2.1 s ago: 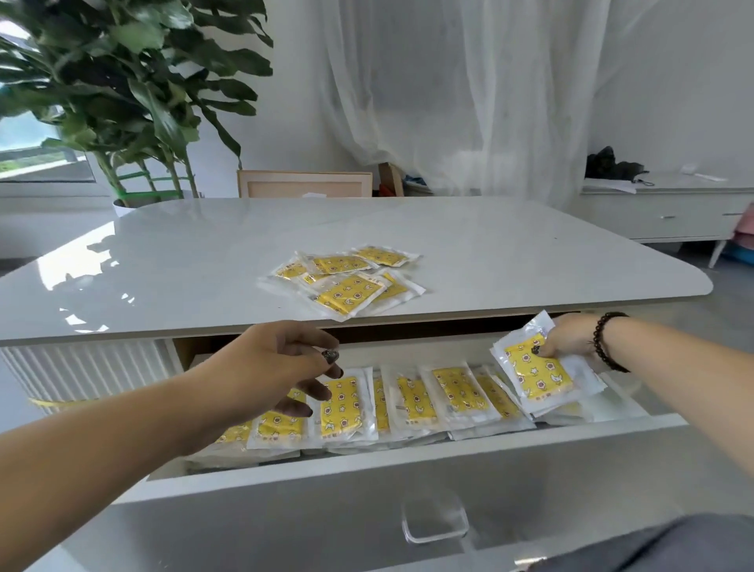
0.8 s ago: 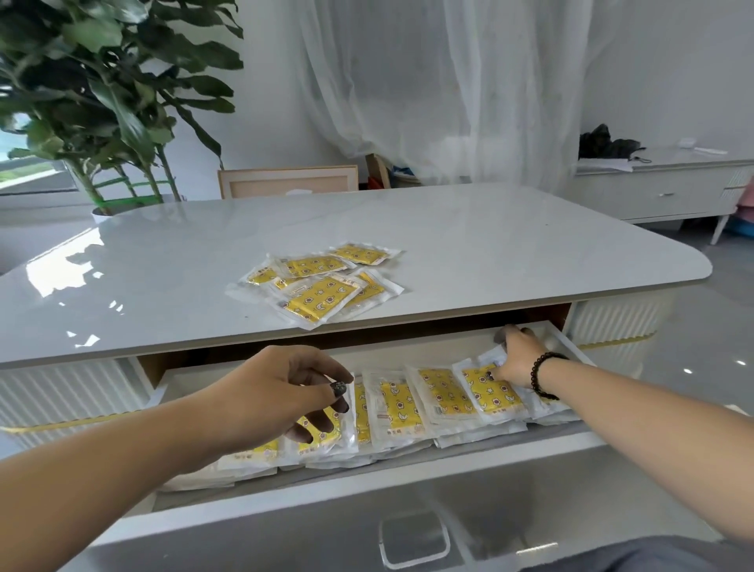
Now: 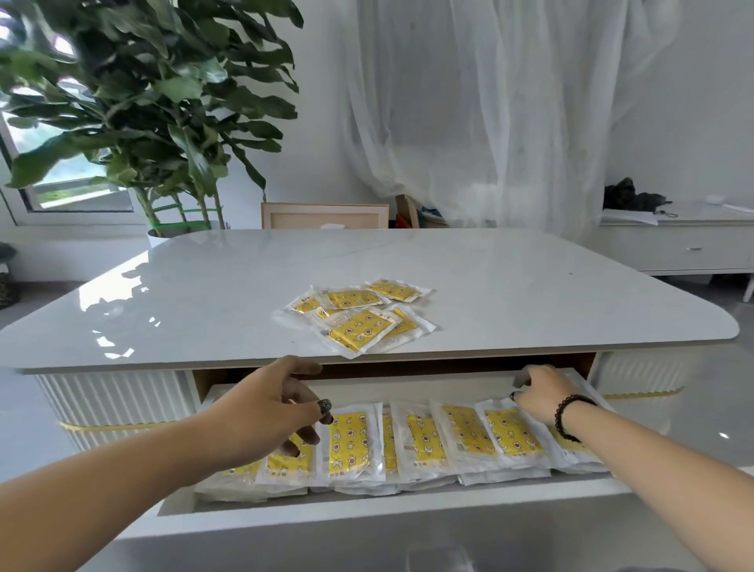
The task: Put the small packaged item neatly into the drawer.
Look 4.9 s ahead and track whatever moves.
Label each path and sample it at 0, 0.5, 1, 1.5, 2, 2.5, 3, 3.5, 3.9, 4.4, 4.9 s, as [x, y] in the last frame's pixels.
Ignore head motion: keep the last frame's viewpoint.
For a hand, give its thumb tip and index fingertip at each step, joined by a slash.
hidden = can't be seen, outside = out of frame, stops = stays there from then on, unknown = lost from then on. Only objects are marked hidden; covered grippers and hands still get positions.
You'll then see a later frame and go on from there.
yellow patterned packet: [359, 329] [359, 329] [358, 319] [328, 301] [328, 300] [343, 301] [313, 288] [277, 288] [283, 289] [274, 287] [282, 288]
yellow patterned packet: [402, 323] [402, 323] [396, 319] [395, 297] [374, 268] [347, 287] hidden hidden hidden hidden hidden
yellow patterned packet: [325, 313] [325, 313] [325, 313] [325, 313] [325, 313] [325, 313] [325, 313] [325, 313] [342, 295] [364, 282] [353, 311]
left hand: [325, 406]/[327, 366] [341, 331]/[330, 313] [363, 323]/[336, 305] [320, 297]/[304, 283] [315, 291]/[293, 254] [337, 302]/[304, 272] [310, 266]/[301, 269] [278, 278]/[229, 240] [300, 296]/[282, 273] [285, 296]/[286, 273] [288, 306]/[309, 294]
right hand: [517, 390]/[515, 382] [418, 310]/[420, 313] [383, 307]/[407, 299] [391, 312]/[397, 296] [380, 274]/[383, 231] [371, 278]/[371, 268] [334, 283]/[336, 276] [344, 301]/[354, 278] [339, 306]/[361, 299] [358, 286]/[378, 279] [352, 306]/[369, 303]

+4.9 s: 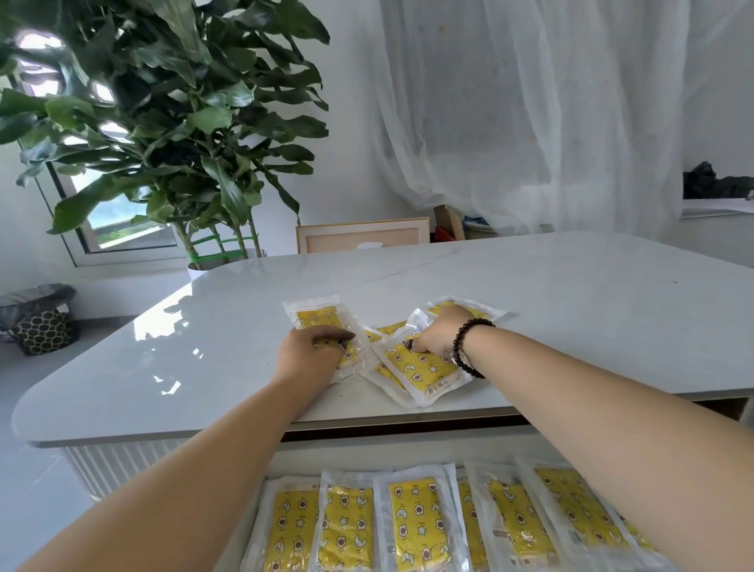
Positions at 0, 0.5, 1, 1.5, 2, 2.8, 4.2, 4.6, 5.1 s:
yellow patterned packet: [326, 333] [370, 356] stops
yellow patterned packet: [422, 362] [430, 328] [397, 336] [382, 341] [377, 333] [407, 356] [505, 521] [494, 505] [477, 510]
yellow patterned packet: [389, 374] [398, 362] [367, 353] hidden hidden [378, 310] [341, 424] [352, 426] [377, 426]
left hand: [333, 348]/[357, 333] [378, 345]/[378, 342] [360, 335]/[372, 349] [365, 363]/[368, 348] [373, 352]/[365, 343] [384, 362]/[384, 346] [341, 447]/[364, 435] [347, 446]/[373, 442] [368, 446]/[395, 444]
right hand: [409, 343]/[430, 339] [416, 311]/[420, 299] [421, 314]/[435, 315] [383, 342]/[397, 303] [380, 338]/[392, 308] [408, 340]/[401, 329] [503, 497]/[512, 481] [482, 465]/[505, 482] [475, 503]/[497, 506]

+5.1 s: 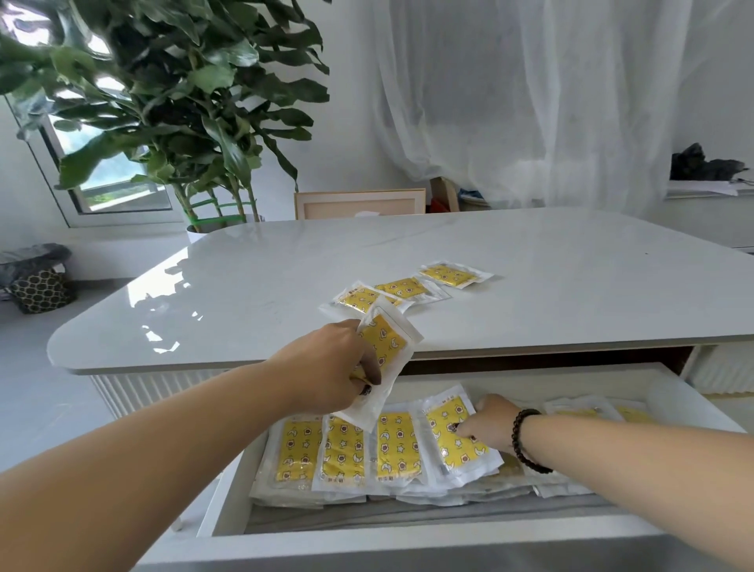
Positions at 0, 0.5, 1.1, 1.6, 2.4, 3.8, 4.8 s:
yellow patterned packet: [377, 351] [375, 382] [367, 408] [341, 409] [315, 443] stops
left hand: [368, 374]/[390, 373] [365, 406]/[382, 411] [372, 412]/[356, 386] [338, 406]/[320, 389] [303, 442]/[306, 434] [379, 301]/[336, 285] [343, 289]/[325, 273]
right hand: [455, 430]/[473, 432] [446, 423]/[460, 385] [385, 400]/[394, 388] [362, 393]/[379, 395] [347, 426]/[355, 402] [439, 295]/[436, 286] [403, 300]/[395, 287]

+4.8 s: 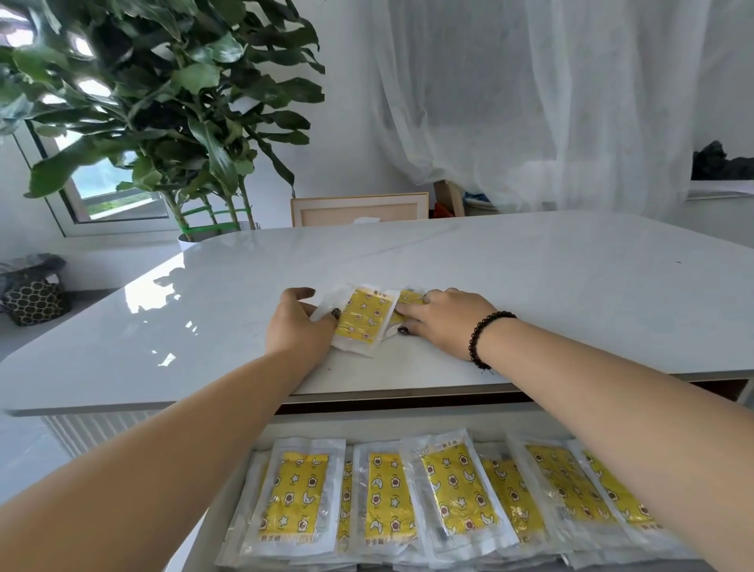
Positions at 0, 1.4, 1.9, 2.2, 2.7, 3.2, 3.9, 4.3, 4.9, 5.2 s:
yellow patterned packet: [363, 316] [333, 416] [237, 359] [275, 358] [329, 319] [322, 303] [308, 276] [389, 333] [408, 357] [402, 440]
yellow patterned packet: [408, 304] [422, 329] [300, 372] [310, 380] [327, 383] [324, 368] [344, 421] [365, 474] [459, 483] [625, 400]
yellow patterned packet: hidden [413, 309] [333, 368] [415, 373] [469, 341] [407, 343] [335, 392] [361, 466] [498, 484] [667, 398]
left hand: [332, 309]/[312, 290] [314, 417]/[334, 400] [282, 350]/[315, 362] [292, 344]/[323, 352] [311, 331]/[348, 387] [347, 376]/[355, 375] [324, 344]/[330, 351] [371, 421]/[363, 421] [423, 445]/[413, 420] [390, 469]/[414, 429]
right hand: [401, 320]/[393, 304] [470, 326]/[469, 357] [345, 429]/[343, 363] [394, 403]/[433, 342] [457, 329]/[457, 316] [442, 344]/[473, 337] [405, 365]/[423, 429] [376, 442]/[403, 397] [475, 459]/[512, 433] [650, 406]/[626, 376]

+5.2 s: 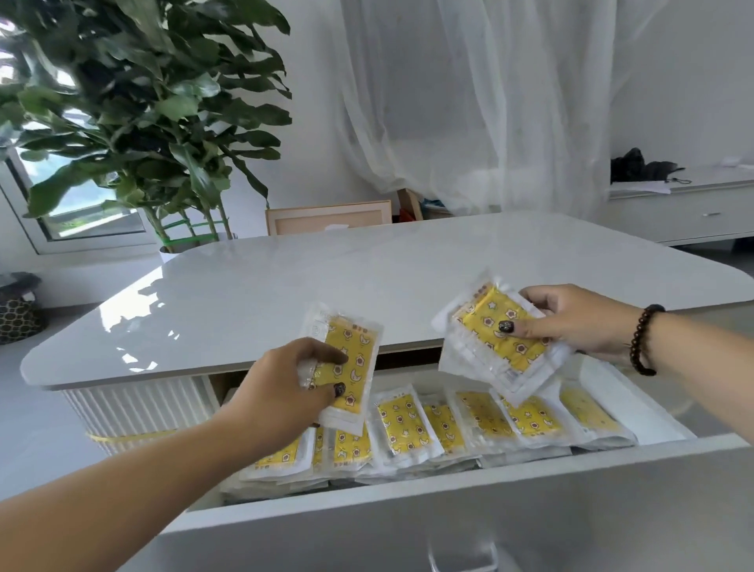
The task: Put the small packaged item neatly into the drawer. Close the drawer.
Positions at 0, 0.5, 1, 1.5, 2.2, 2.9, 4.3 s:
white drawer: [424, 466] [424, 466] [424, 466] [424, 466] [424, 466] [424, 466] [423, 409]
yellow patterned packet: [345, 363] [445, 393] [487, 402] [465, 392] [456, 412] [456, 419] hidden
yellow patterned packet: [492, 336] [563, 385] [558, 400] hidden hidden hidden hidden
yellow patterned packet: [504, 327] [573, 376] [562, 391] [557, 388] [550, 382] hidden hidden
left hand: [339, 384]/[352, 356] [431, 407]/[449, 388] [479, 411]/[482, 356] [465, 388]/[448, 373] [429, 402]/[424, 395] [412, 387]/[421, 378] [334, 373]/[319, 335]
right hand: [499, 334]/[497, 322] [564, 388]/[581, 387] [561, 388]/[582, 397] [473, 380]/[471, 362] [474, 420]/[483, 435] [488, 396]/[520, 410] [417, 370]/[412, 335]

